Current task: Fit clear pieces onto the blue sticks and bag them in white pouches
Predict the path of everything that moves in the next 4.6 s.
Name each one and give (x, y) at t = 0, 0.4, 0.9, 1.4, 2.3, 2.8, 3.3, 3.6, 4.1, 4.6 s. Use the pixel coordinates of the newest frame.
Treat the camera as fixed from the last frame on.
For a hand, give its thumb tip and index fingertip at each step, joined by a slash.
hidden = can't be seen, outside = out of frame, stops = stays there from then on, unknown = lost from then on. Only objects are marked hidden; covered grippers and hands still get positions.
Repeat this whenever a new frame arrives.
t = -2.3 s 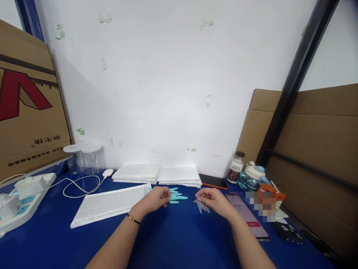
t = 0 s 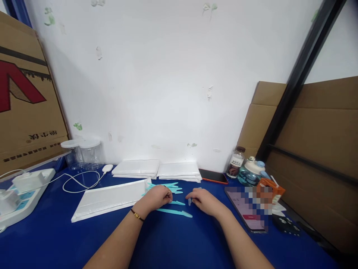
small clear plastic cap: (190, 201) (188, 204) (186, 208) (187, 205) (187, 205) hidden hidden hidden hidden hidden
left hand: (169, 200)/(171, 203) (170, 201)/(172, 205) (173, 202)/(174, 202) (162, 190)/(164, 188) (170, 187)/(170, 189) (172, 193)/(173, 196) (173, 199)/(175, 201) (174, 199)/(176, 202) (164, 191)/(165, 189) (170, 187)/(170, 191)
right hand: (195, 200)/(187, 200) (192, 207)/(191, 207) (191, 206)/(188, 207) (209, 199)/(201, 197) (201, 202)/(198, 202) (190, 201)/(188, 198) (191, 202)/(190, 202) (189, 204)/(188, 204) (209, 192)/(208, 194) (200, 197)/(199, 199)

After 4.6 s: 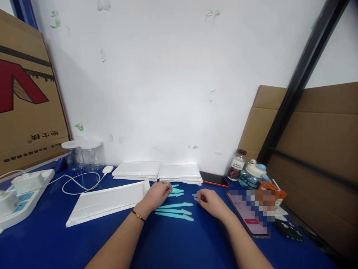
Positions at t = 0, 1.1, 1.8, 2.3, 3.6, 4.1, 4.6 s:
light blue stick: (173, 195) (182, 193) (182, 194) (174, 221) stops
small clear plastic cap: (195, 195) (191, 190) (189, 193) (191, 215) hidden hidden hidden
small clear plastic cap: hidden hidden hidden hidden hidden (206, 196) (191, 199)
left hand: (171, 189)/(171, 194) (180, 194)/(181, 204) (181, 195)/(182, 206) (172, 196)/(172, 196) (173, 197)/(174, 198) (165, 190)/(165, 191) (173, 197)/(174, 201)
right hand: (201, 200)/(200, 202) (195, 191)/(193, 190) (193, 194)/(192, 194) (197, 210)/(195, 209) (194, 196)/(191, 199) (208, 200)/(208, 200) (194, 201)/(193, 201)

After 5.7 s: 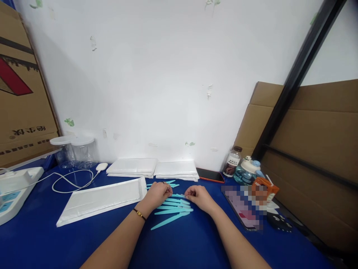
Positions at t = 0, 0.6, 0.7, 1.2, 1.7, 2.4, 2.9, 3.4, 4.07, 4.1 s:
light blue stick: hidden hidden hidden (168, 192) (177, 187) (179, 196) hidden hidden hidden hidden
small clear plastic cap: hidden hidden hidden hidden hidden hidden (201, 187) (187, 189) hidden hidden
left hand: (169, 194)/(170, 197) (162, 187)/(164, 185) (163, 187)/(163, 187) (165, 181)/(165, 185) (176, 189)/(175, 200) (180, 198)/(177, 204) (169, 193)/(171, 192) (168, 186)/(168, 190) (171, 191)/(172, 192) (170, 189)/(170, 189)
right hand: (187, 198)/(185, 198) (204, 187)/(201, 186) (203, 189)/(200, 189) (196, 190)/(195, 189) (197, 182)/(192, 182) (201, 181)/(197, 179) (203, 188)/(203, 190) (191, 188)/(189, 190) (193, 186)/(189, 187) (195, 185)/(192, 185)

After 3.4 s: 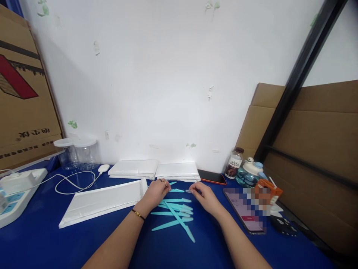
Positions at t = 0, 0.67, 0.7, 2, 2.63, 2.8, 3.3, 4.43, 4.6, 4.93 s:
light blue stick: (174, 191) (177, 198) (177, 198) hidden hidden hidden hidden hidden hidden hidden
light blue stick: (166, 185) (166, 185) (166, 185) (174, 192) hidden hidden hidden hidden hidden hidden
bunch of light blue sticks: hidden hidden hidden (175, 210) (178, 210) (180, 212) (181, 205) (175, 202) stops
left hand: (170, 188)/(170, 191) (173, 192)/(173, 194) (172, 191)/(172, 191) (167, 189)/(167, 193) (176, 232)/(181, 193) (179, 229)/(180, 203) (175, 214)/(178, 208) (187, 204)/(186, 195) (187, 205)/(186, 194) (187, 204)/(184, 202)
right hand: (193, 190)/(191, 192) (194, 188)/(191, 189) (197, 187)/(194, 187) (192, 192)/(190, 195) (200, 178)/(193, 182) (220, 175)/(213, 185) (229, 175)/(225, 187) (174, 186)/(167, 180) (173, 188)/(165, 185) (168, 202)/(167, 183)

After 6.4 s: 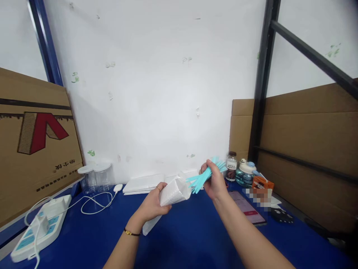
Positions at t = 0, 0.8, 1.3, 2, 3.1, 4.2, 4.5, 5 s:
white padded pouch: (167, 201) (171, 216) (168, 215) (185, 210) (192, 234) (192, 208) (184, 177) (183, 174)
bunch of light blue sticks: (206, 176) (182, 186) hidden hidden hidden hidden hidden hidden
left hand: (170, 207)/(170, 190) (180, 212)/(179, 187) (176, 212)/(177, 186) (173, 228)/(167, 194) (192, 263)/(191, 254) (178, 224)/(175, 220) (166, 179)/(162, 174) (148, 185)/(153, 179)
right hand: (208, 161)/(205, 171) (171, 185)/(173, 181) (171, 180)/(170, 175) (200, 215)/(197, 218) (203, 265)/(206, 259) (215, 201)/(210, 201) (206, 172)/(205, 169) (201, 174)/(201, 171)

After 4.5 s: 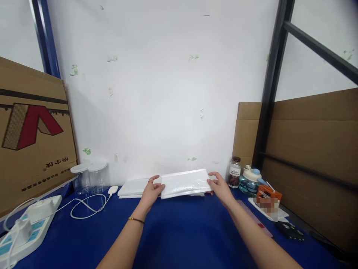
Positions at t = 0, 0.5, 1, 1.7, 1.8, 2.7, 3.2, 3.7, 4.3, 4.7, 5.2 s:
white padded pouch: (135, 186) (143, 185) (166, 196) (178, 203) (176, 201) (131, 221) (135, 206) (128, 202) (117, 223) stops
bunch of light blue sticks: hidden hidden hidden hidden (200, 228) (192, 220) (188, 224) (190, 226) stops
left hand: (165, 184)/(160, 177) (145, 189)/(151, 183) (167, 193)/(169, 185) (180, 197)/(186, 197) (182, 196)/(186, 196) (120, 237)/(137, 211) (130, 213)/(147, 195) (125, 210)/(141, 194) (179, 210)/(178, 209) stops
right hand: (209, 179)/(208, 175) (203, 180)/(203, 176) (183, 194)/(182, 186) (206, 216)/(197, 211) (205, 215)/(198, 213) (205, 202)/(205, 211) (199, 207)/(200, 215) (200, 206)/(200, 215) (198, 212)/(198, 211) (196, 208)/(196, 207) (199, 208)/(199, 209)

